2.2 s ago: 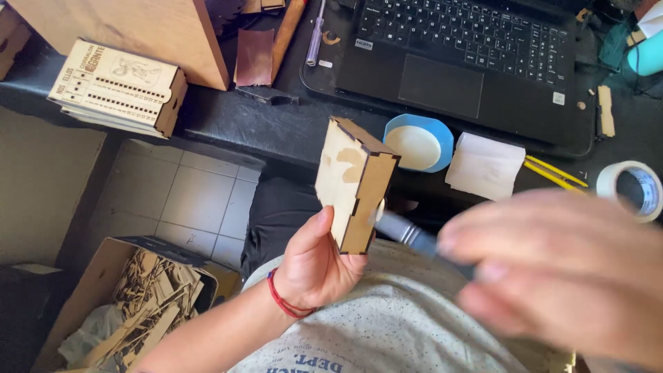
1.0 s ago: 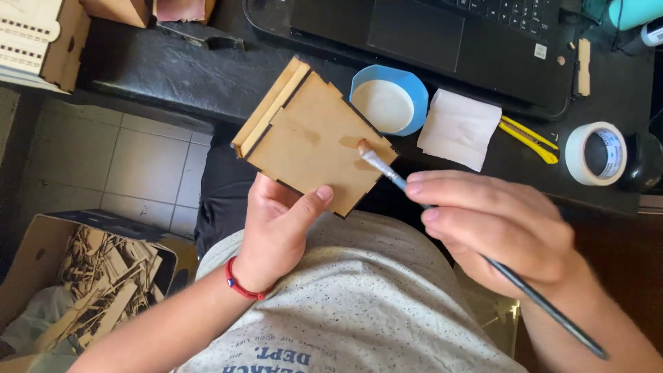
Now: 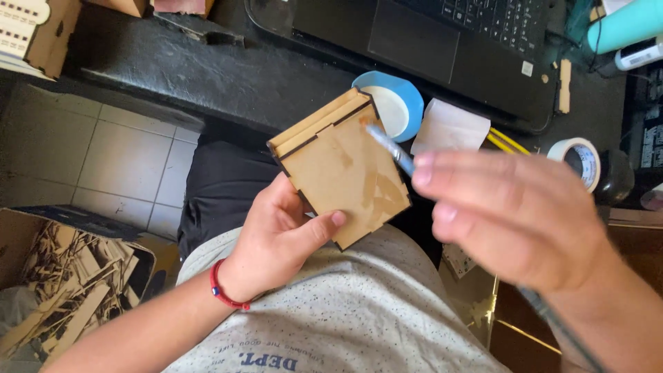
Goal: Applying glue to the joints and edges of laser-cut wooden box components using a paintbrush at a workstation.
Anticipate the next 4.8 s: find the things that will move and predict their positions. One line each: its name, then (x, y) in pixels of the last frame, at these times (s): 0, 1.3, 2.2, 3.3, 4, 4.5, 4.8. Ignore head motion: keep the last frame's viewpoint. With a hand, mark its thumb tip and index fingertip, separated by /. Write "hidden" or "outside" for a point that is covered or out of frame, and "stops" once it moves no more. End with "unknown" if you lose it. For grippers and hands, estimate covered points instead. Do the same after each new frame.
laser-cut wooden box: (340, 169) (313, 139) (243, 122) (284, 134) stops
black-handled paintbrush: (487, 243) (500, 249) (469, 130) (461, 214) (474, 210) (481, 168) (491, 171)
left hand: (342, 215)/(339, 164) (324, 190)/(316, 162) (247, 172)/(258, 181) (284, 177)/(286, 151) (290, 179)/(293, 159) stops
right hand: (435, 223)/(434, 213) (464, 235)/(476, 224) (437, 122)/(438, 119) (424, 200)/(429, 195) (432, 191)/(436, 189) (459, 164)/(463, 153) (468, 164)/(470, 157)

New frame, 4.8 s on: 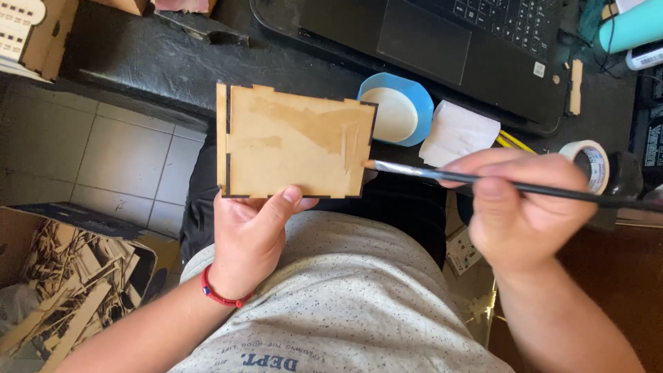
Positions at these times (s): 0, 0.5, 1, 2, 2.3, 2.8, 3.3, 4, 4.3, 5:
black-handled paintbrush: (508, 185) (489, 186) (467, 203) (455, 228) (491, 235) (497, 226) (479, 245) (493, 221) (439, 208) (482, 221)
left hand: (294, 190)/(295, 168) (298, 191)/(300, 169) (307, 192)/(308, 175) (307, 191)/(312, 185) (308, 188)/(311, 183) (306, 189)/(311, 179) (303, 189)/(308, 178) (312, 191)/(313, 180) (309, 192)/(311, 176) (308, 194)/(314, 181)
right hand: (484, 178)/(484, 169) (463, 186)/(467, 165) (424, 186)/(438, 174) (416, 217)/(419, 206) (465, 231)/(476, 210) (473, 218)/(481, 204) (440, 233)/(447, 221) (473, 218)/(481, 201) (406, 201)/(418, 187) (443, 204)/(455, 193)

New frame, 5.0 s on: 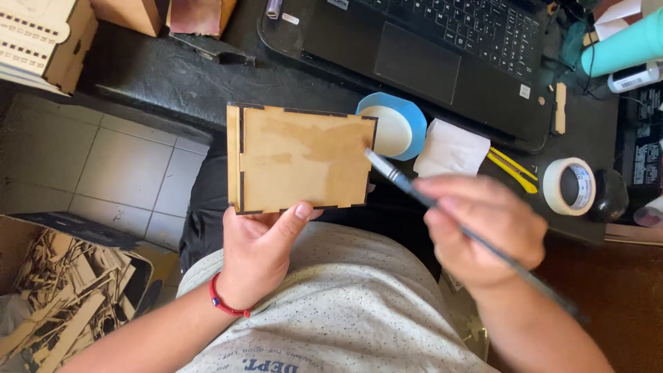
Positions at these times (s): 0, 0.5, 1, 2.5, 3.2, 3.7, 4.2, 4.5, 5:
black-handled paintbrush: (468, 230) (496, 173) (504, 174) (500, 226) (479, 217) (485, 232) (476, 223) (486, 224) (458, 255)
left hand: (307, 204)/(313, 193) (307, 207)/(310, 193) (307, 210)/(303, 180) (310, 207)/(305, 182) (306, 206)/(307, 191) (306, 206)/(308, 188) (304, 207)/(313, 182) (279, 206)/(297, 192) (285, 204)/(311, 219)
right hand: (432, 214)/(443, 204) (458, 159)/(467, 150) (463, 157)/(469, 151) (467, 221)/(466, 207) (457, 197)/(444, 197) (457, 213)/(445, 209) (444, 203)/(438, 205) (464, 215)/(433, 210) (431, 244)/(431, 234)

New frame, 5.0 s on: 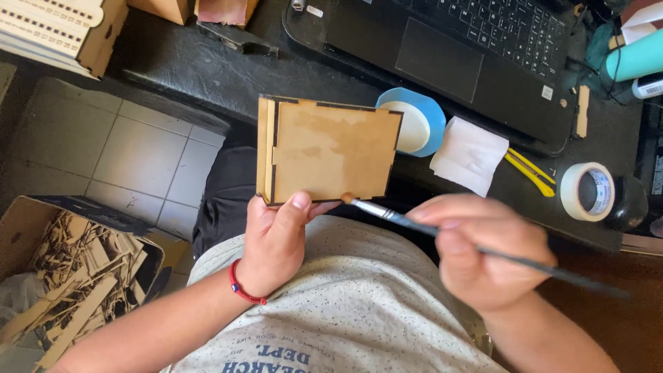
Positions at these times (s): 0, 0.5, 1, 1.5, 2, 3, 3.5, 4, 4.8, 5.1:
laser-cut wooden box: (327, 150) (329, 150) (337, 156) (344, 164) (339, 168) (335, 168) (333, 166) (337, 161) (355, 181) (346, 195)
black-handled paintbrush: (479, 249) (500, 239) (508, 232) (530, 178) (521, 204) (510, 237) (536, 206) (539, 208) (513, 209) (554, 184)
left hand: (303, 193)/(327, 210) (308, 195)/(326, 170) (311, 199)/(330, 178) (317, 205)/(296, 237) (321, 211)/(324, 222) (325, 213)/(324, 220) (317, 212)/(323, 223) (312, 203)/(322, 215) (333, 214)/(349, 196) (294, 201)/(326, 165)
right hand: (452, 236)/(451, 227) (474, 221)/(448, 219) (455, 224)/(460, 206) (493, 176)/(484, 162) (467, 188)/(482, 175) (420, 202)/(429, 186) (479, 189)/(485, 175) (486, 191)/(495, 180) (417, 182)/(428, 168) (504, 200)/(518, 160)

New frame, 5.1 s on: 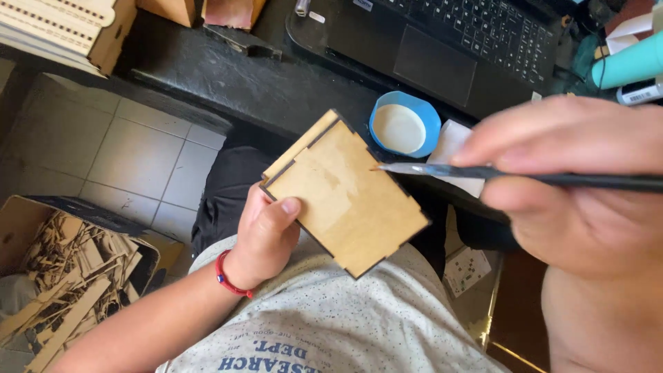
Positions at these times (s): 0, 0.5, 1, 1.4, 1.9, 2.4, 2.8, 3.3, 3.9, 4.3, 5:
laser-cut wooden box: (346, 193) (345, 230) (346, 234) (343, 219) (334, 183) (333, 155) (336, 159) (325, 154) (271, 144) (266, 140) (339, 159)
black-handled paintbrush: (539, 178) (517, 143) (521, 170) (505, 222) (432, 288) (439, 274) (422, 297) (473, 264) (495, 150) (498, 151) (466, 168)
left hand: (297, 198)/(327, 164) (298, 211)/(343, 183) (306, 208)/(350, 185) (306, 195)/(339, 175) (291, 182)/(322, 169) (299, 188)/(285, 215) (303, 191)/(285, 219) (294, 188)/(276, 216) (251, 190)/(269, 201) (232, 194)/(241, 148) (311, 216)/(315, 162)
right hand: (494, 193)/(507, 157) (499, 162)/(509, 139) (457, 191)/(456, 170) (461, 247)/(460, 208) (404, 299)/(432, 276) (397, 276)/(416, 267) (385, 299)/(403, 279) (455, 276)/(470, 253) (463, 134)/(472, 137) (469, 137)/(474, 143) (486, 156)/(481, 165)

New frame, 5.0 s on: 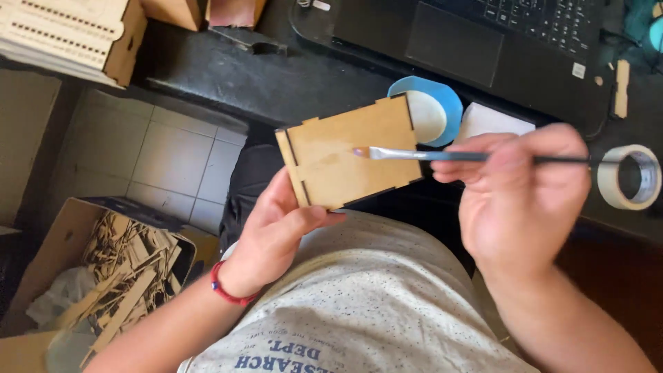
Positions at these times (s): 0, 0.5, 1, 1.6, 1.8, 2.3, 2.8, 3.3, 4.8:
laser-cut wooden box: (350, 153) (342, 150) (336, 140) (320, 121) (321, 118) (313, 115) (311, 115) (311, 119) (330, 138)
black-handled paintbrush: (487, 157) (489, 265) (486, 234) (453, 264) (455, 251) (437, 275) (467, 265) (479, 250) (556, 247)
left hand: (323, 213)/(326, 158) (311, 211)/(317, 154) (319, 205)/(314, 152) (293, 183)/(301, 159) (297, 186)/(301, 154) (295, 188)/(286, 139) (292, 189)/(297, 145) (284, 192)/(278, 137) (281, 198)/(303, 148)
right hand: (509, 144)/(505, 154) (434, 246)/(447, 232) (437, 218)/(450, 204) (411, 248)/(423, 236) (414, 230)/(432, 222) (402, 263)/(415, 252) (436, 257)/(452, 241) (436, 234)/(448, 223) (512, 234)/(529, 221)

